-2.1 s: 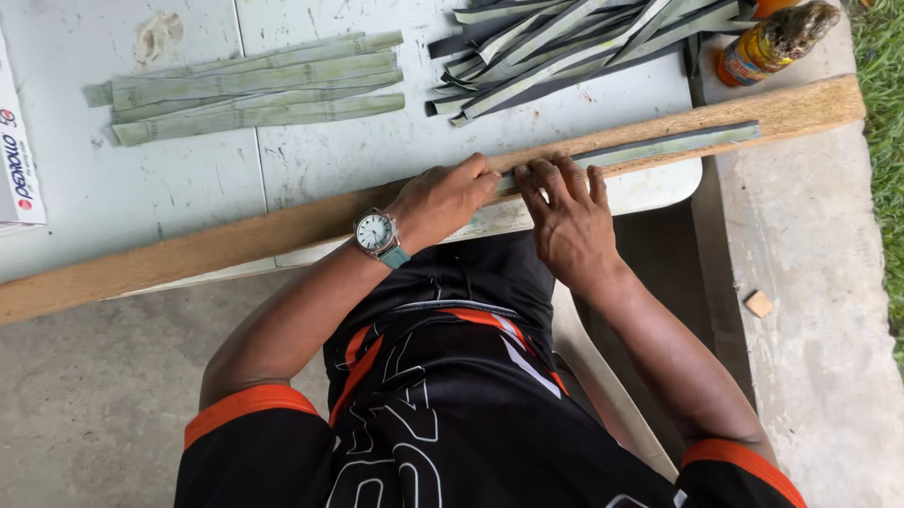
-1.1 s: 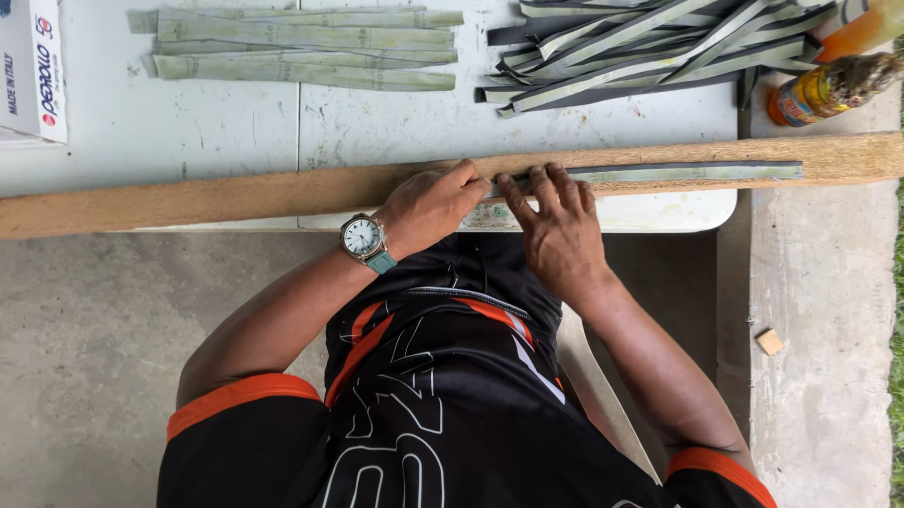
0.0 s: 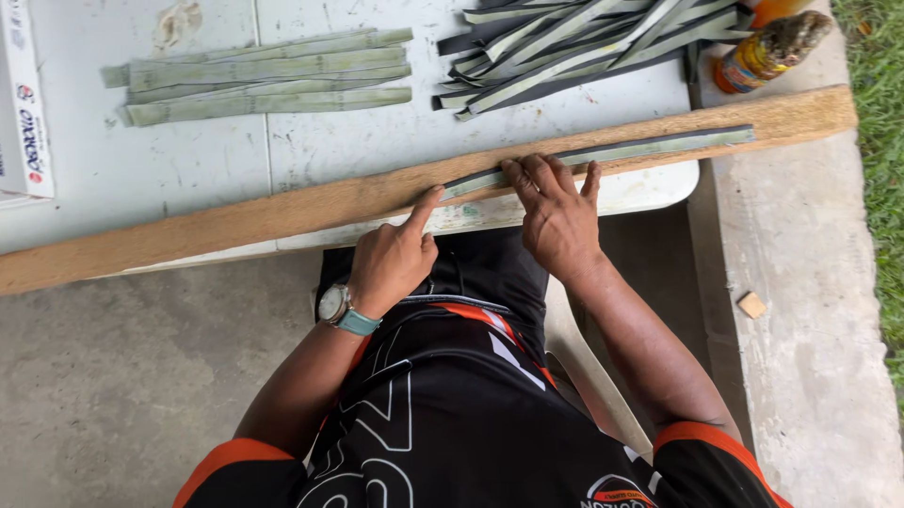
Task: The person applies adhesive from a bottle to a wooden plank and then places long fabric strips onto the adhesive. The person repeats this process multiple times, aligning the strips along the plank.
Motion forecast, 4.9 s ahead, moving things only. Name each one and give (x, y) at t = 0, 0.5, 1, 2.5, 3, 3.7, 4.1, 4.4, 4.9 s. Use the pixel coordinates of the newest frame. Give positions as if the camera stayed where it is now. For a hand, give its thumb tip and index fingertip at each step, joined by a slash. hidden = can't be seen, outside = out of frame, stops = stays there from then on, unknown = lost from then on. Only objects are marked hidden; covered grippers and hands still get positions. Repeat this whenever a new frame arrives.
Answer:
green and black fabric strip: hidden hidden hidden (296, 77) (300, 96) (419, 159) (297, 113) (395, 71) outside
curling green and black fabric strip: hidden hidden hidden hidden (325, 89) (434, 154) (315, 139) (348, 114) (393, 81)
left hand: (429, 238)/(434, 183) (419, 239)/(421, 184) (416, 244)/(413, 194) (377, 188)/(375, 189) (416, 85)/(422, 71) (367, 138)/(380, 122) (285, 88)/(296, 64) (385, 51)/(397, 39) (373, 92)/(378, 25)
right hand: (536, 206)/(510, 163) (620, 191)/(598, 138) (706, 167)/(707, 131) (429, 92)/(417, 67) (441, 90)/(451, 86) (532, 133)/(528, 97) (489, 75)/(482, 78) (404, 121)/(406, 90) (634, 4)/(637, 1)

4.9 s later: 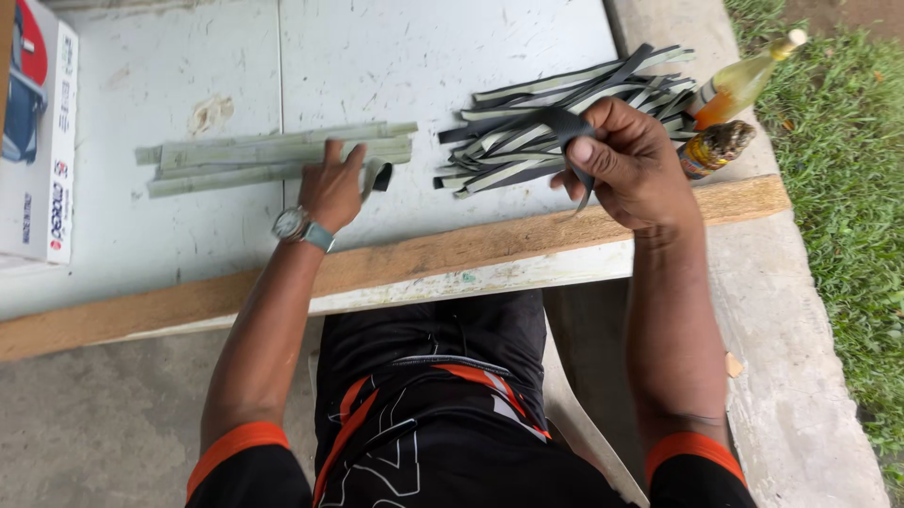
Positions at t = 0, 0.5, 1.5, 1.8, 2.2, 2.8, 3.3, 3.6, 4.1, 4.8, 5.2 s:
green and black fabric strip: (562, 124) (505, 182) (641, 117) (523, 204) (625, 257) (537, 260) (490, 233) (471, 241) (440, 265) stops
curling green and black fabric strip: (379, 176) (468, 266) (399, 172) (349, 185) (356, 198) (361, 206) stops
left hand: (360, 183)/(367, 130) (460, 197)/(462, 174) (330, 85)/(338, 74) (465, 192)/(456, 148) (413, 289)/(421, 264) (511, 282)/(520, 238) (380, 259)/(389, 247) (380, 287)/(371, 267) (569, 230)/(574, 218) (566, 228)/(578, 223) (566, 232)/(565, 232)
right hand: (577, 142)/(580, 139) (533, 197)/(522, 173) (661, 150)/(657, 132) (555, 225)/(534, 197) (673, 258)/(655, 236) (563, 276)/(540, 256) (601, 220)/(595, 213) (599, 228)/(586, 217) (600, 220)/(597, 211) (597, 222)/(590, 213) (608, 226)/(594, 211)

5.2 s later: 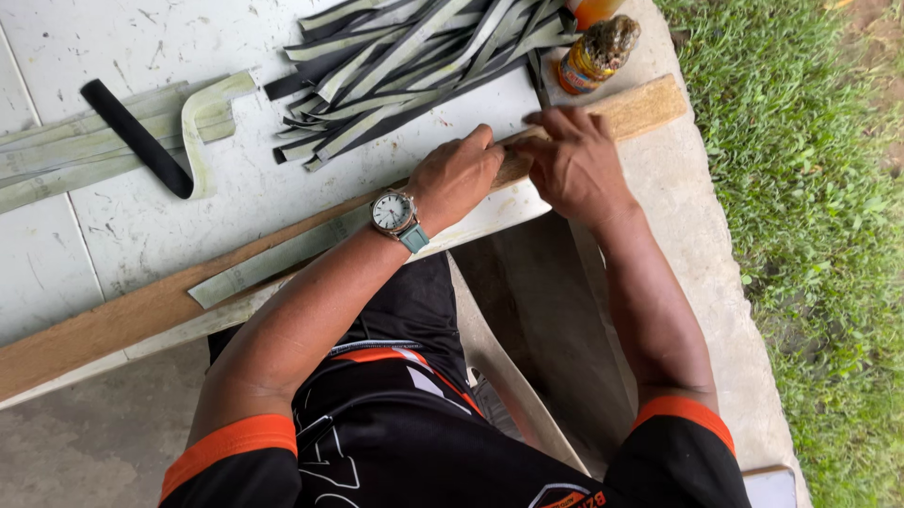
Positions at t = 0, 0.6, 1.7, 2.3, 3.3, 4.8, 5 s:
green and black fabric strip: (346, 229) (334, 237) (396, 203) (423, 195) (480, 188) (483, 174) (476, 167)
left hand: (489, 167)/(489, 165) (476, 174)/(470, 178) (435, 200)/(435, 199) (412, 210)/(416, 206) (457, 195)/(468, 179) (454, 189)/(454, 189) (453, 188)/(448, 190)
right hand: (536, 158)/(518, 142) (535, 197)/(505, 155) (499, 207)/(470, 164) (521, 199)/(479, 152) (591, 163)/(588, 150) (524, 207)/(495, 157) (512, 208)/(480, 163)

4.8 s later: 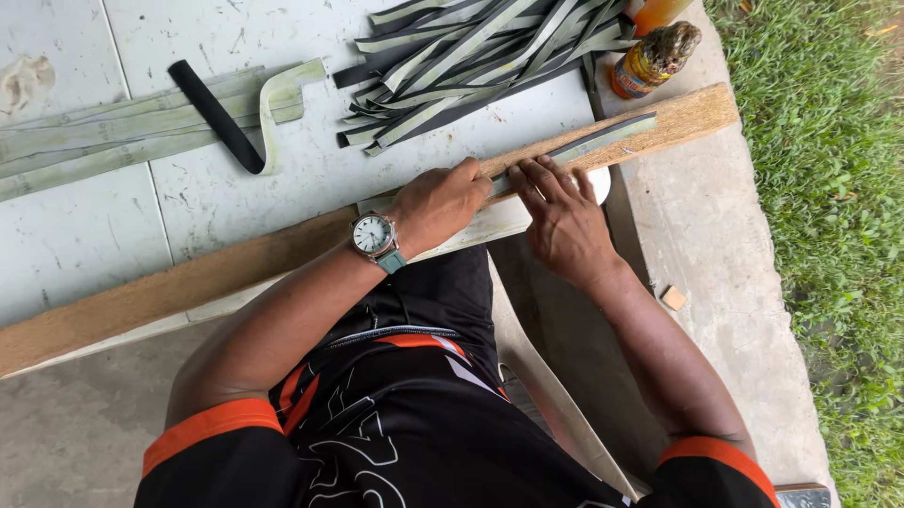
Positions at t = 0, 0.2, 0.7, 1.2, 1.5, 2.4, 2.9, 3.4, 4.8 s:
green and black fabric strip: (500, 183) (494, 177) (489, 188) (520, 177) (518, 182) (522, 176) (520, 176) (524, 175) (503, 175)
left hand: (472, 197)/(472, 197) (471, 197)/(466, 198) (456, 194)/(451, 197) (444, 201)/(441, 202) (426, 205)/(423, 205) (393, 217)/(393, 213) (368, 225)/(367, 216) (341, 244)/(350, 218) (352, 266)/(356, 212)
right hand: (538, 217)/(513, 168) (527, 218)/(498, 173) (519, 227)/(494, 177) (508, 227)/(481, 180) (494, 225)/(470, 183) (457, 228)/(426, 190) (433, 229)/(391, 195) (419, 232)/(382, 198) (581, 208)/(558, 157)

